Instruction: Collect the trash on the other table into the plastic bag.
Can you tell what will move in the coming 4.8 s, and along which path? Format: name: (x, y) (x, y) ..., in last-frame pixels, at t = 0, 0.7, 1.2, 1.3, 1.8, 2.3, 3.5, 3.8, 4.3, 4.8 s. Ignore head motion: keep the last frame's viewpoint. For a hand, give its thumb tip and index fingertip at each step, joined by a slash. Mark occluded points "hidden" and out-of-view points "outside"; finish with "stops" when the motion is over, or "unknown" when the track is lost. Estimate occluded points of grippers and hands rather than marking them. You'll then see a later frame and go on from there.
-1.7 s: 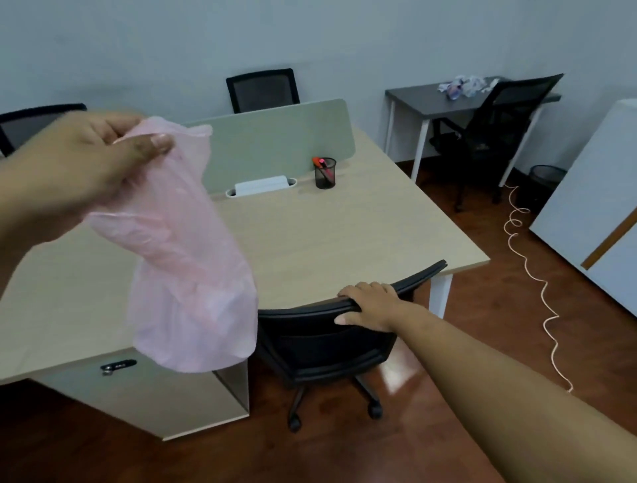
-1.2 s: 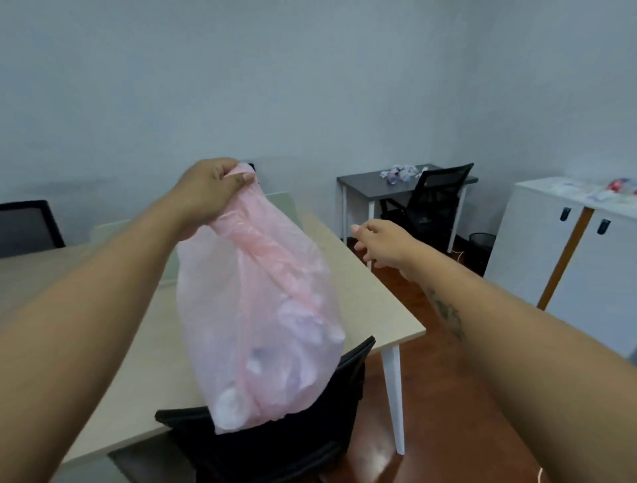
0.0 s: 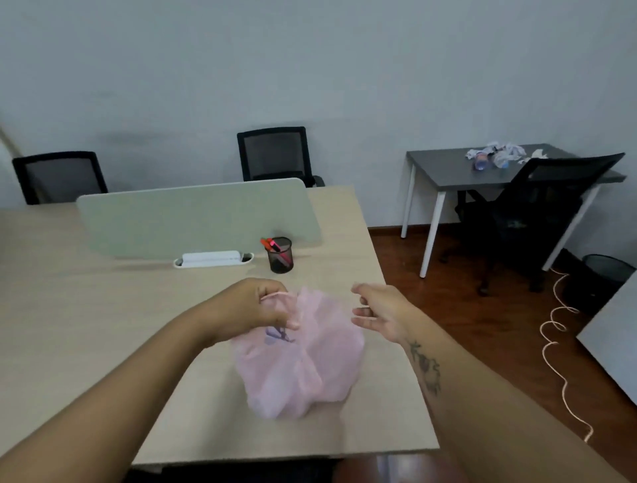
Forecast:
pink plastic bag: (299, 354) (348, 299) (478, 212) (500, 202) (497, 181) (472, 126) (464, 135) (467, 137) (464, 140) (461, 137)
pink-labelled B'lue bottle: (481, 161) (481, 161) (481, 161) (481, 161) (481, 161) (481, 161) (481, 161) (481, 161) (502, 139) (461, 154)
left hand: (298, 325)/(284, 318) (299, 200)/(301, 211) (432, 142)/(434, 153) (449, 142)/(452, 152) (450, 133)/(453, 141) (447, 84)/(447, 90) (449, 115)/(453, 116) (450, 116)/(454, 118) (453, 117)/(457, 118) (455, 112)/(456, 115)
right hand: (351, 285)/(352, 293) (428, 260)/(422, 258) (572, 173)/(564, 177) (589, 166)/(584, 169) (553, 142)/(547, 147) (523, 105)/(515, 109) (496, 136)/(491, 144) (474, 161)/(475, 162) (499, 129)/(505, 124) (461, 142)/(467, 138)

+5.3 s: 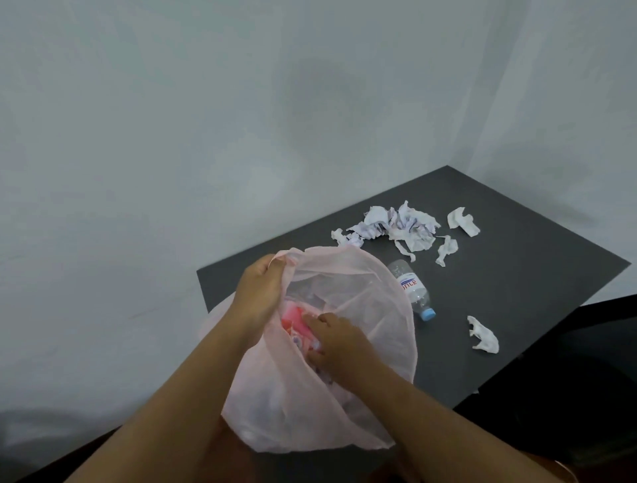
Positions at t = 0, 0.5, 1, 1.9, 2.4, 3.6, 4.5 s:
pink plastic bag: (314, 354) (335, 340) (333, 341) (314, 356) (338, 353) (354, 311) (336, 322)
pink-labelled B'lue bottle: (299, 324) (306, 329) (306, 327) (300, 339) hidden (353, 307) (331, 295)
small clear water bottle: (411, 289) (403, 280) (417, 267) (319, 306) (351, 302) (389, 288) hidden
white crumpled tissue: (484, 336) (484, 336) (484, 336) (484, 336) (473, 323) (369, 263) (349, 254)
small crumpled white paper: (346, 239) (346, 239) (346, 239) (346, 239) (346, 239) (342, 253) (361, 287)
left hand: (283, 252)/(300, 253) (300, 250)/(314, 254) (295, 245)/(308, 249) (263, 252)/(279, 251) (332, 257)/(345, 261) (313, 277)/(313, 279) (306, 248)/(318, 248)
right hand: (307, 347)/(306, 310) (401, 288)/(407, 271) (418, 286)/(427, 255) (320, 318)/(318, 290) (457, 328)/(474, 305) (347, 258)/(344, 232) (357, 269)/(362, 276)

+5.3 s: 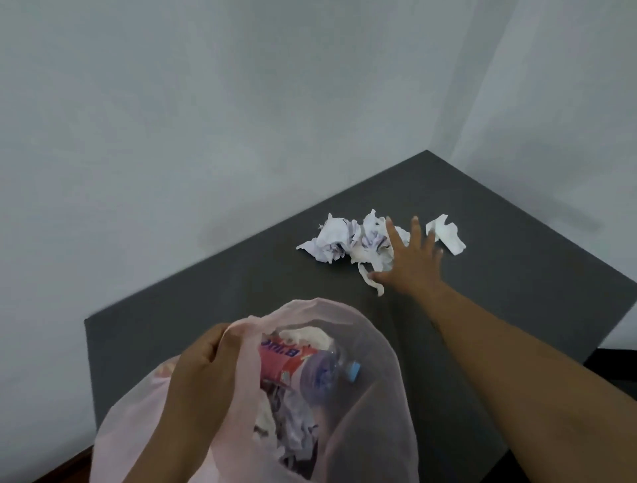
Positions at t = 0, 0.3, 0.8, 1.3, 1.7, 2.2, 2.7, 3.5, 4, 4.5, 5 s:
pink plastic bag: (279, 403) (283, 390) (280, 411) (257, 444) (276, 434) (279, 432) (263, 441) (282, 406) (280, 415) (276, 425) (279, 417)
pink-labelled B'lue bottle: (294, 367) (292, 373) (296, 361) (279, 364) (293, 357) (290, 365) (295, 364) (304, 363) stops
small clear water bottle: (338, 364) (339, 366) (342, 363) (340, 364) (339, 366) (340, 365) (338, 360) (336, 353) (331, 349) (345, 367) (332, 352)
white crumpled tissue: (307, 337) (318, 321) (310, 341) hidden hidden hidden hidden hidden hidden hidden hidden
large wad of white paper and tissue: (378, 241) (371, 255) (378, 266) (266, 413) (297, 428) (301, 418) (301, 408) (301, 392) (303, 394) (296, 398) (287, 386)
red wrapper with paper scraps: hidden hidden hidden (397, 302) (397, 302) (369, 301) (269, 401) (282, 344) (278, 347) hidden hidden
twisted white tissue strip: (422, 277) (422, 277) (422, 277) (422, 277) (422, 277) (422, 277) (422, 277) (429, 246) (382, 270) (274, 359) (267, 352)
folded white tissue: (446, 234) (446, 234) (446, 234) (446, 234) (446, 234) (446, 234) (446, 234) (441, 228) (369, 252) (271, 353) (265, 347)
crumpled printed paper: (330, 239) (330, 239) (330, 239) (330, 239) (330, 239) (330, 239) (330, 239) (330, 239) (330, 239) (330, 239) (333, 266)
left hand: (242, 318)/(260, 324) (248, 316)/(263, 318) (241, 303)/(258, 309) (183, 333)/(207, 342) (232, 320)/(251, 336) (229, 331)/(251, 336) (222, 308)/(248, 317) (256, 305)/(278, 313) (248, 298)/(269, 316) (219, 292)/(227, 316) (218, 286)/(234, 310)
right hand: (367, 273)/(390, 218) (369, 259)/(370, 230) (377, 265)/(389, 230) (272, 451)/(254, 399) (378, 314)/(400, 271) (369, 316)/(371, 298) (265, 441)/(242, 373) (434, 253)/(432, 261) (379, 265)/(382, 264) (289, 315)/(288, 322) (326, 272)/(334, 259)

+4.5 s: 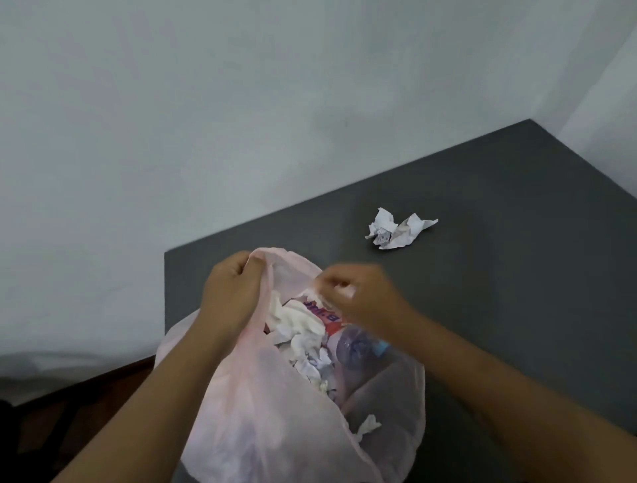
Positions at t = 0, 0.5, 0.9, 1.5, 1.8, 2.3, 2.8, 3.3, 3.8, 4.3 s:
pink plastic bag: (299, 378) (302, 384) (307, 379) (300, 359) (304, 349) (305, 215) (337, 248) (328, 221) stops
pink-labelled B'lue bottle: (336, 329) (333, 328) (336, 321) (337, 336) (337, 331) (342, 212) (347, 222) (344, 214) stops
small clear water bottle: (373, 345) (363, 328) (372, 343) (364, 343) (370, 335) (335, 171) (307, 223) (307, 215) stops
folded white tissue: (297, 317) (291, 304) (279, 314) hidden hidden hidden hidden hidden hidden hidden
crumpled printed paper: (398, 230) (382, 242) (342, 274) (249, 340) (256, 324) hidden hidden hidden hidden hidden
left hand: (255, 252)/(262, 275) (256, 246)/(269, 271) (250, 250)/(261, 267) (215, 257)/(234, 275) (192, 252)/(216, 268) outside/(18, 148) (205, 239)/(216, 253) (315, 456)/(305, 391) outside/(359, 434) outside/(363, 434)
right hand: (318, 286)/(315, 292) (373, 247)/(384, 235) (321, 280)/(334, 271) (351, 311)/(348, 294) (402, 338)/(399, 350) (404, 87)/(394, 112) (379, 185)/(379, 197) outside/(475, 451) outside outside

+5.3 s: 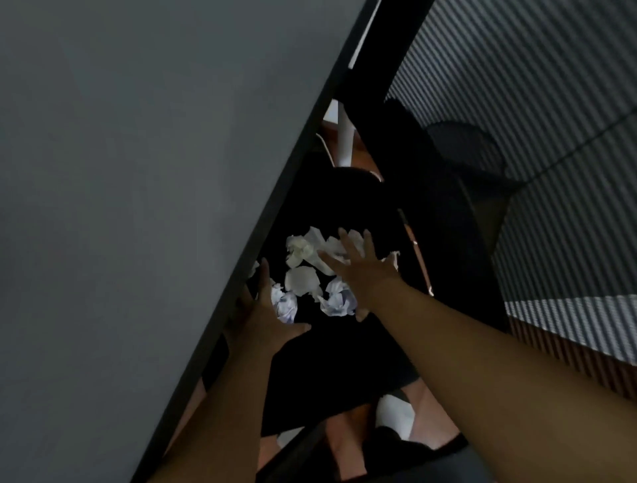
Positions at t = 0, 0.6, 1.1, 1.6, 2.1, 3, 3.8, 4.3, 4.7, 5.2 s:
black mesh office chair: (448, 229) (448, 229) (448, 229) (448, 229) (448, 229) (448, 229) (448, 229) (520, 141) (493, 180) (444, 190)
crumpled lavender-white paper: (284, 304) (304, 279) (297, 298) (299, 299) (317, 335) outside outside stops
wad of lavender paper and cream tissue: (338, 297) (342, 303) (352, 305) (346, 305) (365, 325) (37, 239) (71, 242) stops
small cream paper ball: (302, 249) (338, 269) (347, 258) (345, 265) (379, 284) (56, 155) (47, 143) stops
small cream paper ball: (254, 267) (274, 256) (264, 282) (270, 282) (282, 310) outside outside stops
left hand: (313, 318)/(261, 256) (307, 284)/(295, 278) (296, 306)/(289, 302) (296, 308)/(288, 303) (318, 347)/(304, 343) outside outside outside outside outside
right hand: (359, 316)/(322, 247) (351, 303)/(353, 285) (371, 299)/(370, 281) (359, 290)/(342, 267) (381, 323)/(380, 297) (41, 261)/(43, 186) (84, 243)/outside unknown

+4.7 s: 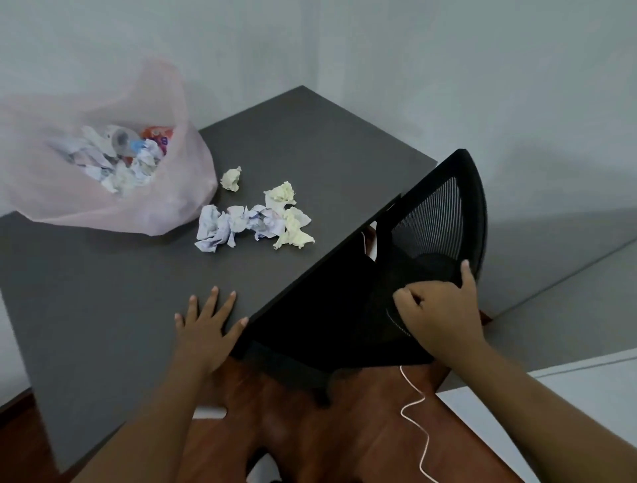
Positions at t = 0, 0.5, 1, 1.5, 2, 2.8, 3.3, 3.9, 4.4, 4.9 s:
pink plastic bag: (114, 164) (114, 164) (114, 164) (114, 164) (123, 158) (130, 169) (134, 167) (120, 141) (137, 158) (136, 154)
black mesh office chair: (418, 264) (393, 251) (368, 234) stops
pink-labelled B'lue bottle: (157, 137) (157, 137) (157, 137) (157, 137) (155, 133) (154, 132) (158, 133) (172, 125) (156, 131) (156, 129)
small clear water bottle: (123, 140) (123, 140) (123, 140) (123, 140) (111, 135) (115, 141) (119, 140) (116, 139) stops
crumpled lavender-white paper: (220, 227) (220, 227) (220, 227) (212, 235) (228, 140) (112, 178) (114, 178) hidden hidden hidden
wad of lavender paper and cream tissue: (278, 225) (278, 225) (278, 225) (278, 225) (278, 225) (278, 225) (246, 220) (99, 119) (136, 164) (138, 157)
small cream paper ball: (281, 195) (281, 195) (281, 195) (281, 195) (281, 195) (281, 195) (281, 195) (281, 195) (281, 195) (251, 164)
left hand: (243, 317)/(233, 290) (228, 321)/(228, 301) (175, 258)/(175, 239) (49, 130)/outside (42, 101)/(36, 103) (60, 99)/(82, 127) (68, 100)/(85, 124) outside/(19, 96) (66, 100)/(81, 127) (65, 87)/(83, 117)
right hand: (406, 288)/(422, 321) (295, 279)/(315, 303) (259, 252)/(276, 260) (199, 247)/(200, 221) (205, 142)/(210, 135) (235, 197)/(264, 175) (235, 221)/(237, 212) (75, 144)/(75, 103) (226, 113)/(242, 102) (249, 169)/(248, 161)

